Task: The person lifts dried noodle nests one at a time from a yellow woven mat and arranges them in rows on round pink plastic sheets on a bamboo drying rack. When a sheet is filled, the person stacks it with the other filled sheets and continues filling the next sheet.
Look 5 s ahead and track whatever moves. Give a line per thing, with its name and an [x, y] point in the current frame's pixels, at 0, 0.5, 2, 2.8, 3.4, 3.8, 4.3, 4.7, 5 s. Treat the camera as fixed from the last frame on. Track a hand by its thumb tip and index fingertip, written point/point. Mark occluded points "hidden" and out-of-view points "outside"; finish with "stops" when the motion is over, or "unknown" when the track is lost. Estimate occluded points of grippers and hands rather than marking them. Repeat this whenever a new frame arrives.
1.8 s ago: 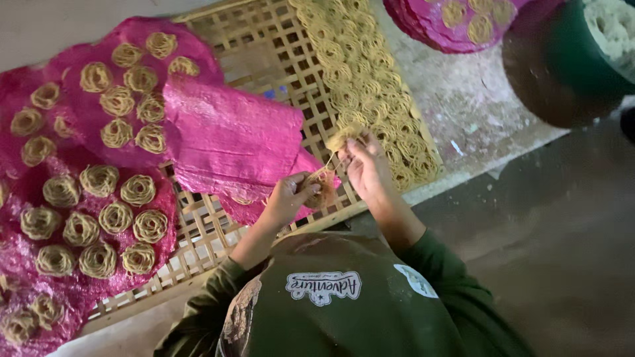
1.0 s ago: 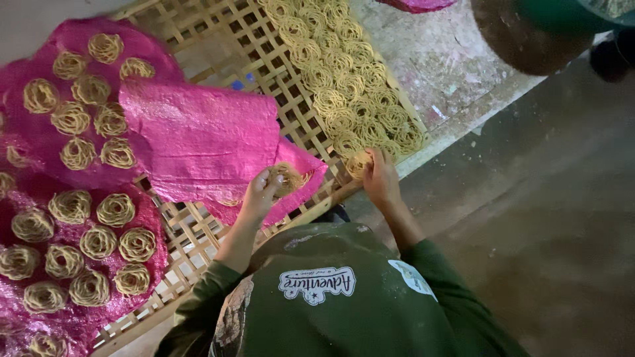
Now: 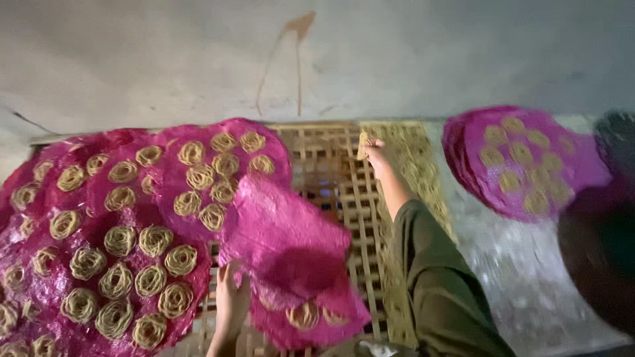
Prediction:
round pink plastic sheet: [286, 241] [281, 233] [528, 287] stops
round pink plastic sheet: [308, 322] [308, 322] [308, 322] [284, 249] [294, 248] stops
dried noodle nest: [364, 146] [351, 133] stops
dried noodle nest: hidden hidden hidden [307, 209] [309, 217] [353, 179] [356, 149] stops
dried noodle nest: hidden hidden hidden [267, 212] [267, 212] [267, 212] [267, 212] [273, 212] [316, 210]
left hand: [245, 272]/[243, 261] [228, 284]/[227, 275] [256, 255]/[244, 237] [271, 226]/[268, 216] [304, 218]/[300, 212] [287, 219]/[281, 213] [266, 224]/[254, 215] [269, 211]/[257, 205] [310, 217]/[298, 208]
right hand: [355, 138]/[359, 136] [356, 131]/[362, 117] [468, 261]/[474, 257] [354, 239]/[356, 230] [323, 220]/[319, 219] [358, 180]/[357, 181] [362, 151]/[363, 142] [334, 190]/[328, 185] [322, 210]/[318, 215]

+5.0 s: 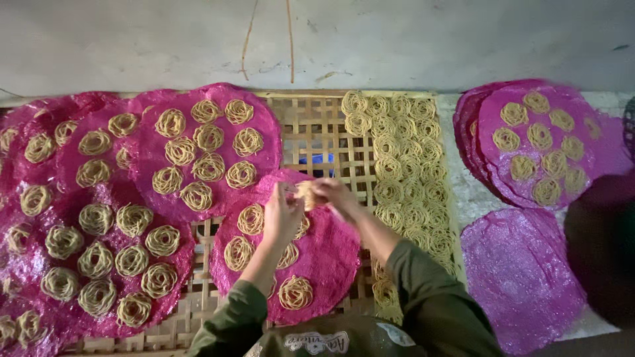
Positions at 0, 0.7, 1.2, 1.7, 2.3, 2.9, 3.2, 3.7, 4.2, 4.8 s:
round pink plastic sheet: [286, 248] [286, 248] [286, 248] [286, 248] [294, 236] [257, 217] stops
dried noodle nest: [308, 194] [359, 141] [366, 142] stops
dried noodle nest: [299, 226] [294, 220] [338, 219] [360, 159] [374, 156] stops
dried noodle nest: [252, 219] [252, 219] [252, 219] [252, 219] [268, 215] [370, 178] [371, 176] stops
dried noodle nest: [287, 255] [287, 255] [287, 255] [287, 255] [287, 255] [253, 231] [253, 225] [298, 237] [370, 201] [375, 203]
dried noodle nest: [296, 293] [296, 293] [296, 293] [296, 293] [296, 293] [296, 293] [296, 293] [282, 274] [272, 260] [335, 264]
left hand: [301, 197]/[289, 187] [288, 220]/[282, 210] [306, 217]/[298, 205] [240, 218]/[229, 205] [255, 209]/[258, 199] [261, 222]/[258, 198] [257, 219]/[247, 207] [287, 251]/[271, 228] [270, 256]/[264, 242] [268, 270]/[265, 251]
right hand: [314, 188]/[310, 193] [363, 138]/[366, 123] [338, 202]/[334, 203] [361, 154]/[361, 142] [269, 209]/[272, 200] [376, 170]/[382, 162] [378, 172]/[385, 160] [296, 230]/[299, 234] [371, 200]/[384, 183] [338, 256]/[329, 250]

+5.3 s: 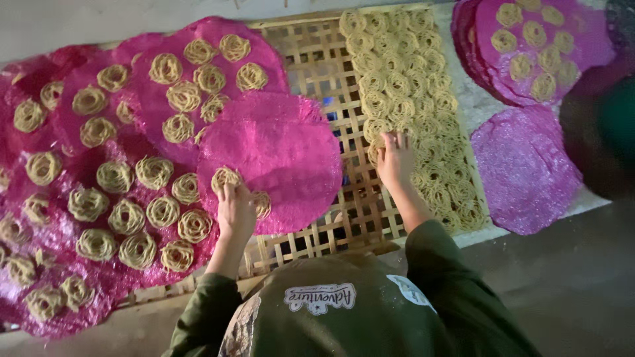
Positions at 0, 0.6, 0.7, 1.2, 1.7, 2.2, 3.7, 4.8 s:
round pink plastic sheet: [270, 163] [295, 174] [295, 176] [294, 176] [297, 182] [287, 190] [508, 147] [525, 167]
round pink plastic sheet: [206, 84] [206, 84] [206, 84] [206, 84] [206, 84] [206, 84] [206, 84] [233, 146]
dried noodle nest: [225, 181] [328, 216] [352, 203] [386, 178] [388, 180] [388, 180] hidden hidden
dried noodle nest: [259, 204] [259, 204] [259, 204] [259, 204] [322, 234] [393, 213] [389, 207] [389, 207]
left hand: [250, 202]/[241, 191] [270, 221]/[265, 200] [261, 225]/[255, 204] [247, 217]/[228, 202] [264, 214]/[276, 206] [230, 208]/[218, 193] [266, 169]/[257, 155] [260, 195]/[260, 183]
right hand: [382, 147]/[384, 133] [328, 215]/[324, 214] [356, 202]/[352, 197] [389, 178]/[399, 161] [304, 225]/[300, 226] [388, 208]/[398, 199] [545, 181]/[550, 176] [390, 211]/[395, 204]

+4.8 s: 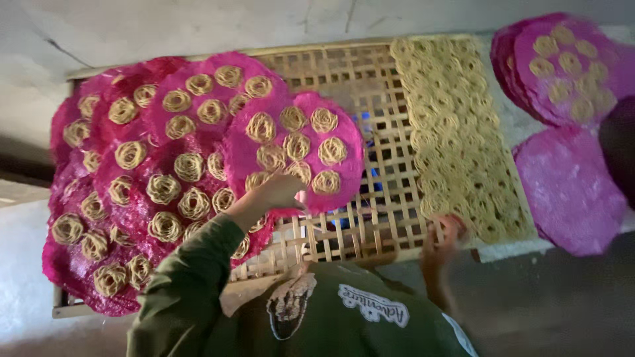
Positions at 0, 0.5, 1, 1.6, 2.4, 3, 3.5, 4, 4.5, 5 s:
round pink plastic sheet: [294, 152] [289, 168] stops
dried noodle nest: [332, 151] [335, 161] [397, 232] [443, 241] hidden hidden hidden hidden hidden hidden
dried noodle nest: [323, 120] [323, 120] [323, 120] [323, 120] [328, 135] [364, 61] [374, 54] stops
dried noodle nest: [293, 118] [293, 118] [293, 118] [293, 118] [293, 118] [293, 118] [289, 132] [362, 85] [376, 71] [381, 68]
dried noodle nest: [261, 127] [261, 127] [261, 127] [261, 127] [261, 127] [261, 127] [261, 127] [261, 127] [261, 127] [311, 121]
left hand: [307, 202]/[306, 191] [331, 162]/[325, 143] [391, 243]/[392, 225] [339, 206]/[342, 198] [321, 138]/[318, 134] [285, 147]/[271, 129] [281, 139]/[274, 139] [302, 135]/[288, 124] [258, 159]/[242, 159] [286, 119]/[279, 117]
right hand: [433, 223]/[437, 217] [377, 219]/[376, 214] [406, 226]/[402, 218] [439, 239]/[453, 229] [337, 142]/[331, 144] [368, 60]/[368, 59] [374, 51]/[382, 35] [359, 89]/[355, 90] [375, 70]/[383, 47] [308, 119]/[300, 127]

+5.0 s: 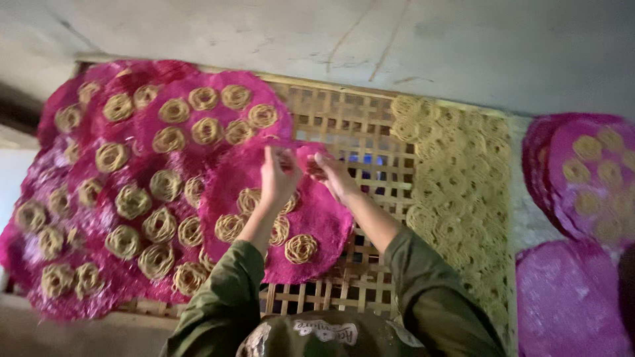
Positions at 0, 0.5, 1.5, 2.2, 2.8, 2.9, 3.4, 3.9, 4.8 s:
dried noodle nest: [316, 167] [397, 154] [408, 149] stops
dried noodle nest: [289, 201] [289, 201] [340, 210] [403, 167] [410, 173] stops
dried noodle nest: [277, 230] [277, 230] [277, 230] [277, 229] [385, 202] [397, 193] [409, 198] stops
dried noodle nest: [250, 200] [250, 200] [250, 200] [250, 200] [250, 200] [250, 200] [258, 203] [376, 219] [408, 226]
dried noodle nest: [301, 248] [301, 248] [301, 248] [301, 248] [301, 248] [301, 248] [301, 248] [307, 248] [367, 278]
left hand: [292, 155]/[286, 151] [281, 203]/[274, 183] [325, 229]/[324, 214] [276, 225]/[274, 217] [252, 200]/[239, 179] [245, 197]/[230, 180] [266, 196]/[257, 194] [311, 252]/[308, 221] [313, 256]/[319, 249]
right hand: [315, 160]/[305, 165] [398, 152]/[401, 142] [347, 203]/[344, 200] [401, 171]/[408, 158] [381, 199]/[375, 195] [393, 192]/[391, 184] [382, 193]/[389, 186] [377, 218]/[379, 208] [376, 272]/[366, 288]

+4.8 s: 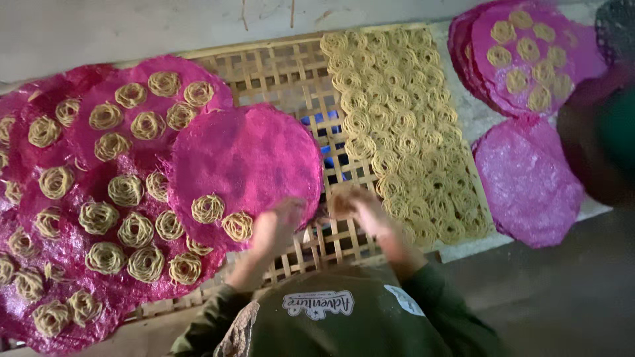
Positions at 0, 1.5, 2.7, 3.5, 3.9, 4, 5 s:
round pink plastic sheet: [246, 176] [246, 176] [246, 176] [178, 129] [184, 103] [271, 149] [526, 181]
round pink plastic sheet: hidden hidden hidden [233, 213] [170, 316] stops
dried noodle nest: [340, 202] [367, 176] stops
dried noodle nest: [207, 208] [368, 195] [372, 200] stops
dried noodle nest: [237, 226] [249, 223] [379, 213] hidden hidden hidden [358, 199]
left hand: [291, 209]/[295, 201] [247, 224]/[236, 207] [285, 234]/[285, 220] [111, 143]/[122, 142] [185, 134]/[201, 130] [302, 202]/[304, 181] [278, 169]/[269, 155]
right hand: [347, 196]/[344, 214] [376, 190]/[380, 177] [381, 216]/[394, 202] [311, 208]/[310, 200] [288, 175]/[297, 147] [309, 136]/[315, 117] [533, 192]/[553, 189]

